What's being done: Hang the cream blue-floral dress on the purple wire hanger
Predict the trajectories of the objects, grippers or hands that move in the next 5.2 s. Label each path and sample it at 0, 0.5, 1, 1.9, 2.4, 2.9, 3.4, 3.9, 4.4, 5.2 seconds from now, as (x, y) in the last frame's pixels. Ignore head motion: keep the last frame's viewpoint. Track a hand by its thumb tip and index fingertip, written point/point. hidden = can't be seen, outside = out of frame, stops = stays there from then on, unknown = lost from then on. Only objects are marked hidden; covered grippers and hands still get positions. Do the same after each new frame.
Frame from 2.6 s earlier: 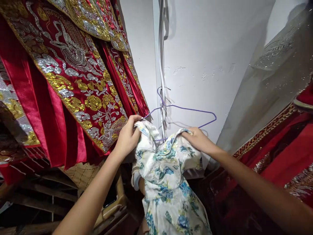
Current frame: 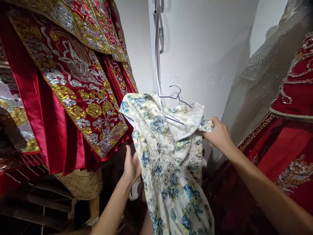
cream blue-floral dress: (169, 163) (173, 179) (157, 178) (161, 177) (165, 181) (172, 170) (165, 167) (175, 180) (167, 180) (178, 196)
purple wire hanger: (171, 109) (156, 125) stops
left hand: (134, 144)/(147, 141) (151, 179)/(147, 173) (157, 185)/(151, 177) (166, 191)/(161, 178) (148, 184)/(143, 181) (167, 189)/(168, 194) (181, 191)/(180, 199) (169, 128)/(171, 123) (121, 132)/(122, 133) (169, 152)/(169, 158)
right hand: (202, 130)/(205, 124) (200, 152)/(208, 146) (168, 166)/(170, 167) (170, 168)/(173, 176) (178, 175)/(182, 185) (167, 193)/(169, 204) (177, 125)/(176, 129) (174, 126)/(174, 134) (172, 157)/(175, 165) (190, 170)/(191, 181)

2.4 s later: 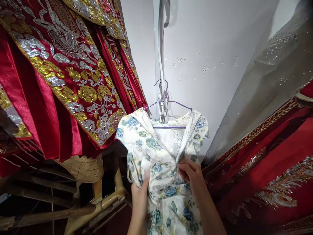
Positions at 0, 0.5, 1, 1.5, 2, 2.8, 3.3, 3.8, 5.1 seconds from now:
cream blue-floral dress: (164, 170) (172, 159) (165, 157) (176, 171) (167, 169) (177, 185) (170, 186) (176, 175) (171, 168)
purple wire hanger: (166, 113) (166, 113) (166, 113) (166, 113) (166, 113) (166, 113) (166, 113) (166, 113) (177, 110)
left hand: (147, 172)/(142, 168) (166, 177)/(167, 182) (180, 179)/(179, 186) (172, 116)/(174, 111) (120, 120)/(121, 121) (170, 142)/(170, 147) (154, 141)/(165, 140) (137, 165)/(140, 156) (127, 125)/(132, 124)
right hand: (178, 165)/(181, 174) (166, 182)/(167, 192) (181, 113)/(179, 117) (177, 113)/(177, 122) (173, 147)/(176, 155) (191, 160)/(191, 170) (157, 160)/(152, 151) (200, 136)/(210, 141) (187, 127)/(192, 131)

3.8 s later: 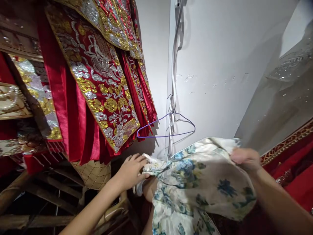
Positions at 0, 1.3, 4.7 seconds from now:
cream blue-floral dress: (188, 189) (182, 181) (175, 195)
purple wire hanger: (168, 125) (188, 121) (174, 122)
left hand: (147, 174)/(150, 166) (139, 133)/(143, 133) (143, 181)/(142, 178)
right hand: (215, 150)/(226, 156) (199, 139)/(204, 143) (186, 184)/(189, 197)

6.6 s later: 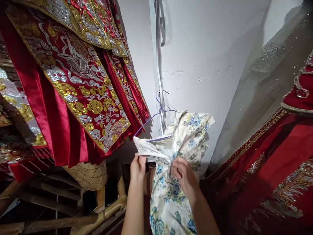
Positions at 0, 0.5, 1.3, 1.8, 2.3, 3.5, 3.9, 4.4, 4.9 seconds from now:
cream blue-floral dress: (174, 173) (174, 188) (158, 190) (170, 177) (179, 180) (169, 173) (170, 173) (168, 176) (175, 170)
purple wire hanger: (160, 122) (160, 122) (160, 122) (160, 122) (160, 122) (162, 119) (165, 121) (168, 121) (165, 121)
left hand: (138, 151)/(138, 150) (138, 157)/(141, 163) (142, 163)/(149, 150) (140, 175)/(138, 176) (134, 159)/(133, 157) (137, 135)/(138, 136) (130, 145)/(131, 149) (139, 120)/(139, 123) (149, 133)/(142, 126)
right hand: (174, 161)/(178, 170) (188, 165)/(187, 172) (152, 164)/(150, 159) (186, 141)/(181, 137) unknown

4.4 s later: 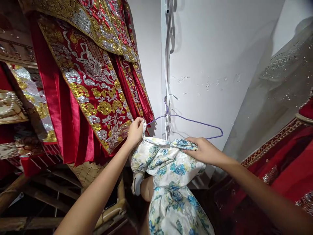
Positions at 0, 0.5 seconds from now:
cream blue-floral dress: (171, 183) (178, 177)
left hand: (144, 123)/(145, 126) (153, 137)/(147, 129)
right hand: (185, 151)/(183, 144) (200, 134)/(200, 130)

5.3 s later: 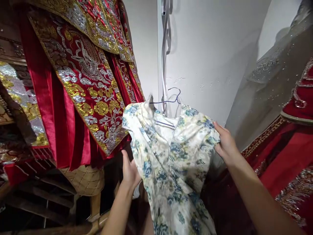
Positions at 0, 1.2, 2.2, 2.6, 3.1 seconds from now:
cream blue-floral dress: (171, 163) (167, 172) (176, 184) (171, 182) (181, 202)
purple wire hanger: (169, 110) (165, 124) stops
left hand: (128, 150)/(143, 147) (158, 186)/(145, 175) (169, 137)/(171, 131) (122, 129)/(125, 127) (161, 150)/(160, 154)
right hand: (210, 122)/(207, 124) (170, 178)/(175, 191) (173, 130)/(172, 138) (174, 154)/(175, 161) (182, 176)/(188, 189)

